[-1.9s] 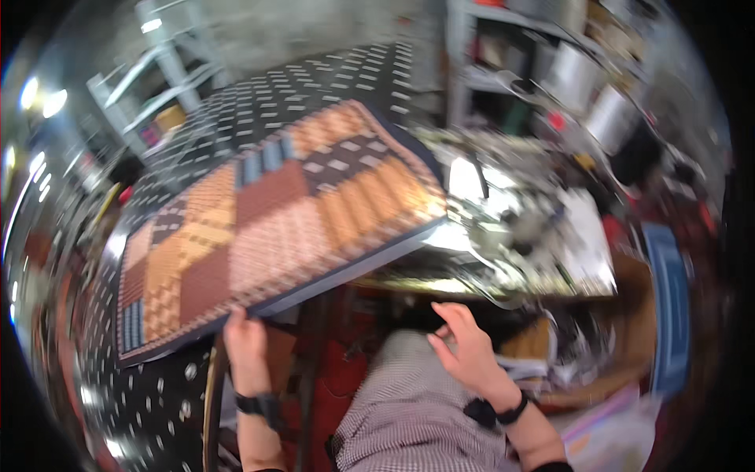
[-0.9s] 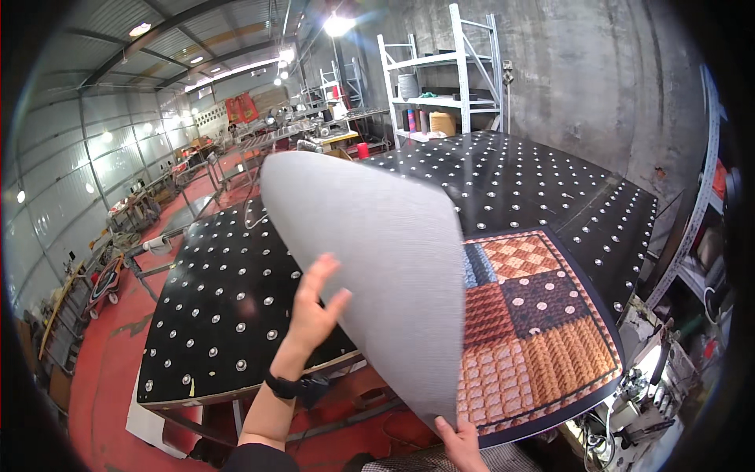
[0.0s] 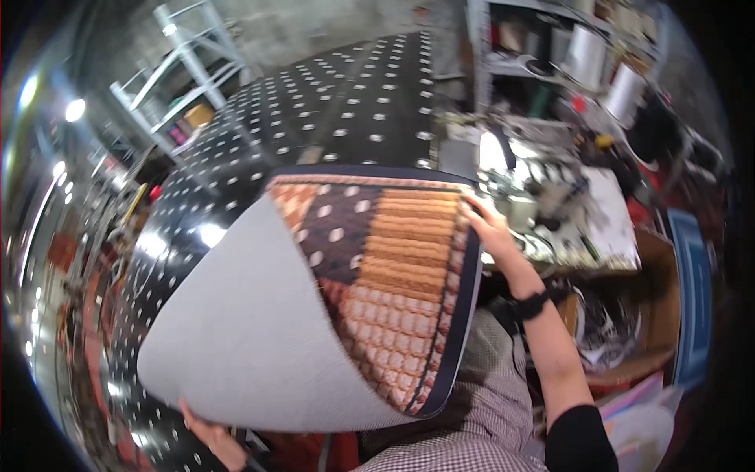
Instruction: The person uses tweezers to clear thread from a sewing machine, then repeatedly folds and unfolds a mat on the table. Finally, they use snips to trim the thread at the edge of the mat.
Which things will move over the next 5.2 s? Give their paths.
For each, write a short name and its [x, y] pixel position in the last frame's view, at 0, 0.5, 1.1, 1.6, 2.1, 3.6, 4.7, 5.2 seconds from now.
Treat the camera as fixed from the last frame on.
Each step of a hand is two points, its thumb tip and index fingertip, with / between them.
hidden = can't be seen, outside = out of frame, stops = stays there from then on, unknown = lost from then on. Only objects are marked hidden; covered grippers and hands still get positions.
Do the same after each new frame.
patchwork mat with grey backing: [324, 301] [346, 312] [348, 284] [348, 259] [346, 222] [350, 256] [373, 212] [373, 212]
left hand: [189, 406]/[192, 391] [204, 388]/[211, 376] [210, 398]/[214, 383] [200, 386]/[209, 370] [190, 345]/[201, 327] [249, 389]/[255, 364] [261, 284]/[277, 273] [209, 314]/[223, 290]
right hand: [469, 214]/[465, 200] [469, 240]/[470, 218] [463, 283]/[475, 248] [464, 319]/[455, 303] [476, 280]/[454, 284] [451, 414]/[440, 409] [462, 385]/[450, 368] [462, 366]/[453, 350]

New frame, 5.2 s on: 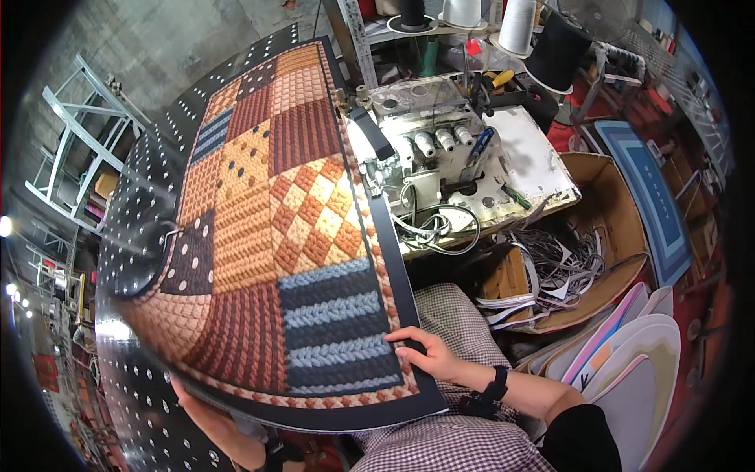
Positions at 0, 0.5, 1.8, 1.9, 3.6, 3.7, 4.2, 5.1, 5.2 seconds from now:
patchwork mat with grey backing: [265, 230] [265, 208] [238, 148] [244, 145] [279, 373] [287, 381] [286, 378] stops
left hand: [173, 385]/[173, 354] [214, 360]/[212, 349] [193, 274]/[195, 269] [194, 276]/[196, 272] [263, 457]/[255, 447] [265, 462]/[256, 453] [272, 454]/[263, 445] [284, 439]/[282, 432] [283, 435]/[283, 428]
right hand: [400, 354]/[388, 340] [399, 340]/[387, 326] [409, 319]/[405, 304] [410, 321]/[405, 306] [387, 261]/[377, 242] [389, 266]/[378, 246] [407, 286]/[397, 267] [429, 383]/[420, 365] [435, 391]/[427, 373]

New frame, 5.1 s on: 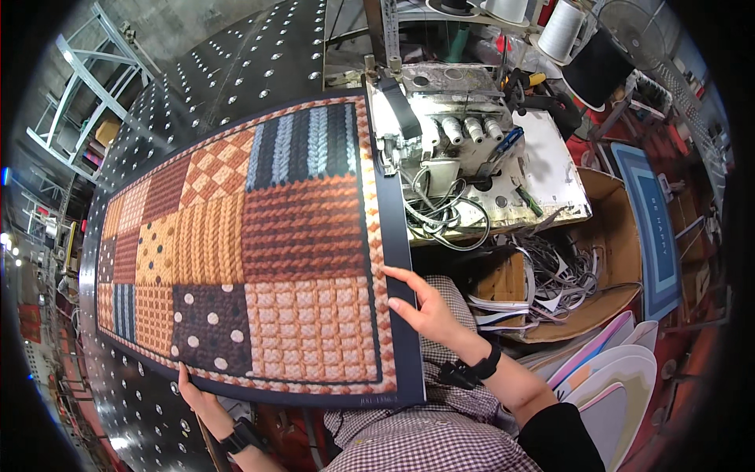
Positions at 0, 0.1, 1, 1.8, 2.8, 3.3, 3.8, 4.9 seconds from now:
patchwork mat with grey backing: [230, 248] [228, 245] [220, 220] [213, 200] [209, 332] [202, 332] [184, 330] [165, 322]
green thread snips: [528, 201] [528, 201] [528, 201] [528, 201] [551, 239] [396, 328] [368, 349] [370, 372]
long trimmed mat edge strip: hidden hidden [337, 404] [436, 432] [519, 419] hidden hidden hidden
left hand: [180, 360]/[183, 353] [181, 354]/[186, 347] [168, 319]/[170, 313] [146, 294]/[151, 288] [333, 392]/[348, 388] [373, 401]/[379, 400] [364, 402]/[349, 394] [357, 404]/[335, 388]
right hand: [393, 302]/[387, 269] [397, 323]/[393, 288] [430, 404]/[419, 389] [594, 359]/[590, 349] [572, 275]/[570, 269] [465, 389]/[456, 376] [409, 394]/[401, 398] [406, 399]/[401, 399]

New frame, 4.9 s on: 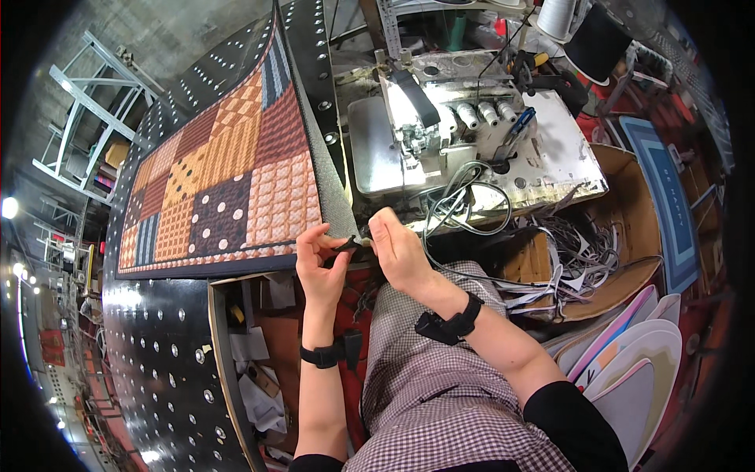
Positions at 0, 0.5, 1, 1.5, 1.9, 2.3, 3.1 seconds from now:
patchwork mat with grey backing: [215, 175] [211, 175] [202, 181] [178, 200] [222, 175] [231, 162] [177, 185]
green thread snips: [363, 242] [358, 255] [355, 252] [505, 215] [563, 162] [562, 157] hidden
left hand: [346, 251]/[326, 227] [346, 249]/[323, 226] [346, 242]/[325, 220] [281, 268]/[262, 249] [285, 267]/[260, 240] [297, 273]/[277, 239] [154, 274]/[157, 274]
right hand: [373, 221]/[375, 232] [360, 255]/[355, 239] [348, 245]/[349, 224] [494, 213]/[496, 206] [550, 177]/[565, 161] [489, 224]/[484, 213] [357, 106]/[363, 91]

